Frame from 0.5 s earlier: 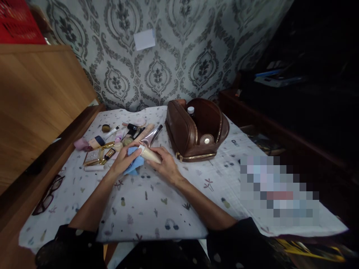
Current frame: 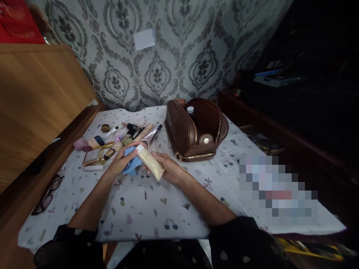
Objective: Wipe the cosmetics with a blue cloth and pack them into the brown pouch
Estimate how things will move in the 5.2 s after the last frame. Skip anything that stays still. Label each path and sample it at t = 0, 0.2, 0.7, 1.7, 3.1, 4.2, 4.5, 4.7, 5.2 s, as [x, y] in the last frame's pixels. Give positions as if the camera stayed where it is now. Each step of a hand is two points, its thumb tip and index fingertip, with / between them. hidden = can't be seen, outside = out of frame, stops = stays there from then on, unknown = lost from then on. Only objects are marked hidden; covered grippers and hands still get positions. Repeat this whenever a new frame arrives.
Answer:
cream tube with white cap: [150, 162] [149, 162] [149, 158] [151, 160] [157, 153] [152, 159] [155, 157] [157, 156] [152, 160]
blue cloth: [131, 161] [132, 161] [133, 161] [137, 156] [147, 164] [142, 154] [146, 159] [145, 163] [140, 153]
left hand: [140, 149]/[144, 145] [140, 149]/[145, 145] [141, 148]/[145, 145] [137, 145]/[134, 144] [149, 156]/[152, 151] [143, 152]/[145, 146] [146, 156]/[151, 152] [148, 159]/[151, 157] [141, 150]/[143, 145]
right hand: [149, 152]/[144, 157] [147, 154]/[145, 159] [145, 159]/[146, 159] [151, 151]/[150, 151] [156, 149]/[154, 147] [153, 150]/[153, 148] [155, 148]/[155, 147] [155, 149]/[155, 146] [153, 151]/[153, 148]

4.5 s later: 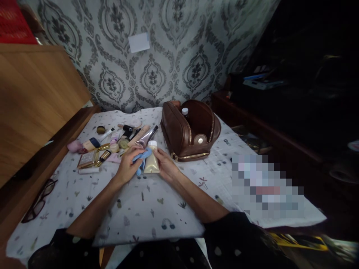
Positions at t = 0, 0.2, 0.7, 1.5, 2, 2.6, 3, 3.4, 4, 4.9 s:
cream tube with white cap: [151, 158] [153, 157] [149, 160] [151, 160] [153, 158] [152, 158] [153, 156] [156, 152] [157, 154] [209, 103]
blue cloth: [142, 160] [141, 163] [137, 154] [137, 156] [140, 161] [137, 159] [140, 161] [145, 173] [139, 162] hidden
left hand: [143, 157]/[147, 153] [144, 159]/[147, 158] [138, 151]/[139, 146] [139, 152]/[140, 148] [143, 158]/[145, 154] [139, 154]/[142, 149] [142, 156]/[144, 152] [148, 170]/[154, 170] [143, 154]/[145, 150] [166, 113]/[167, 110]
right hand: [151, 149]/[151, 148] [152, 149]/[151, 147] [149, 151]/[149, 149] [150, 150]/[149, 149] [154, 147]/[154, 149] [152, 149]/[152, 146] [152, 148]/[152, 149] [157, 144]/[154, 146] [155, 146]/[153, 144] [207, 102]/[213, 90]

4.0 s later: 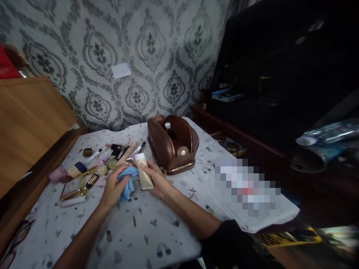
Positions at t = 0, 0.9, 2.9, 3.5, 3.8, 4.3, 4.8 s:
cream tube with white cap: [144, 172] [182, 121] [172, 129] [168, 126] [169, 126] [168, 126] [171, 128]
blue cloth: [128, 182] hidden [140, 156] stops
left hand: [131, 173]/[133, 169] [150, 130]/[151, 127] [168, 122]/[168, 119] [167, 128]/[168, 122] stops
right hand: [140, 164]/[139, 162] [182, 120]/[185, 109] [175, 126]/[169, 125] [170, 127]/[169, 121] [171, 127]/[170, 120] [171, 129]/[171, 120] [178, 119]/[173, 115]

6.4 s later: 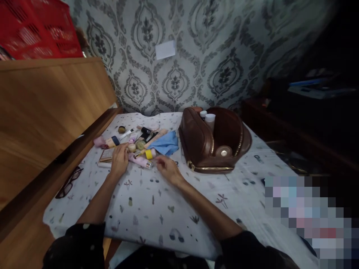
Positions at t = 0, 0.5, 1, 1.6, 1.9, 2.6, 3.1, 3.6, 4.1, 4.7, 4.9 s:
round pink compact: [154, 126] [154, 126] [154, 126] [154, 126] [154, 126] [154, 126] [155, 126] [165, 127] [168, 130] [171, 133] [171, 136]
left hand: [127, 150]/[131, 145] [128, 155]/[134, 153] [113, 150]/[109, 148] [125, 140]/[123, 138] [152, 126]/[150, 122] [158, 130]/[153, 126] [159, 125]/[156, 119] [169, 129]/[167, 127] unknown
right hand: [158, 165]/[153, 161] [160, 166]/[157, 157] [160, 167]/[155, 160] [160, 167]/[154, 161] [160, 167]/[155, 162] [161, 165]/[156, 159] [163, 161]/[159, 156] [161, 161]/[160, 157] [164, 159]/[162, 154] [168, 159]/[166, 151] [169, 157]/[171, 146]

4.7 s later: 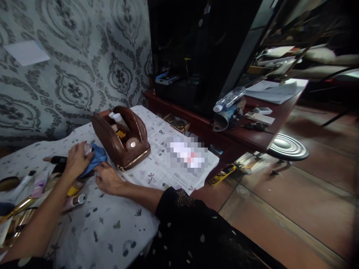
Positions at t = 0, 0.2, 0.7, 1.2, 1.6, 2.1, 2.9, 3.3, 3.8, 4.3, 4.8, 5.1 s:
blue cloth: [95, 158] [95, 158] [95, 158] [95, 161] [79, 161] [97, 172] [99, 181] [81, 179] [74, 180] [65, 183] [68, 185] [73, 186]
round pink compact: [87, 150] [88, 152] [93, 171] [93, 177] [97, 173] hidden hidden [86, 185] [87, 177] [77, 188] [77, 192] [80, 191]
left hand: [92, 150]/[87, 143] [95, 154]/[89, 144] [86, 159]/[88, 156] [90, 169]/[94, 165] [68, 161]/[69, 163] [91, 175]/[91, 176] [92, 185]/[94, 183] [73, 182]/[75, 176] [66, 183]/[67, 176] [53, 183]/[60, 178] [54, 187]/[61, 179] [60, 186]/[68, 178]
right hand: [97, 178]/[91, 171] [97, 175]/[95, 162] [86, 183]/[96, 157] [94, 183]/[91, 168] [99, 178]/[98, 160] [92, 188]/[94, 160] [93, 186]/[89, 162] [82, 198]/[81, 168] [82, 179]/[88, 167] [80, 184]/[77, 175] [74, 192]/[75, 181] [75, 193]/[76, 184]

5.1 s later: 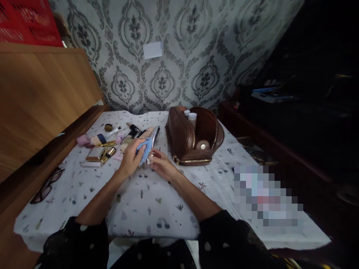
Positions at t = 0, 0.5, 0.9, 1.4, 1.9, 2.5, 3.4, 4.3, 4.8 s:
blue cloth: [145, 150] [142, 148] [145, 146] [142, 144] [146, 147] [141, 143] [146, 152] [142, 155] [146, 155]
round pink compact: [150, 156] [153, 148] [156, 148] [156, 145] [160, 145] [155, 144] [155, 141] [152, 145] [155, 143]
left hand: [145, 145]/[148, 143] [144, 145]/[144, 142] [154, 154]/[148, 138] [150, 152]/[144, 137] [153, 151]/[148, 139] [149, 147]/[144, 135] [145, 146]/[144, 148] [144, 143]/[144, 142] [147, 152]/[147, 142]
right hand: [149, 156]/[148, 150] [160, 145]/[154, 145] [159, 152]/[156, 145] [164, 144]/[159, 143] [157, 145]/[162, 138] [161, 145]/[161, 140] [161, 144]/[158, 143] [157, 146]/[152, 146] [156, 146]/[156, 145]

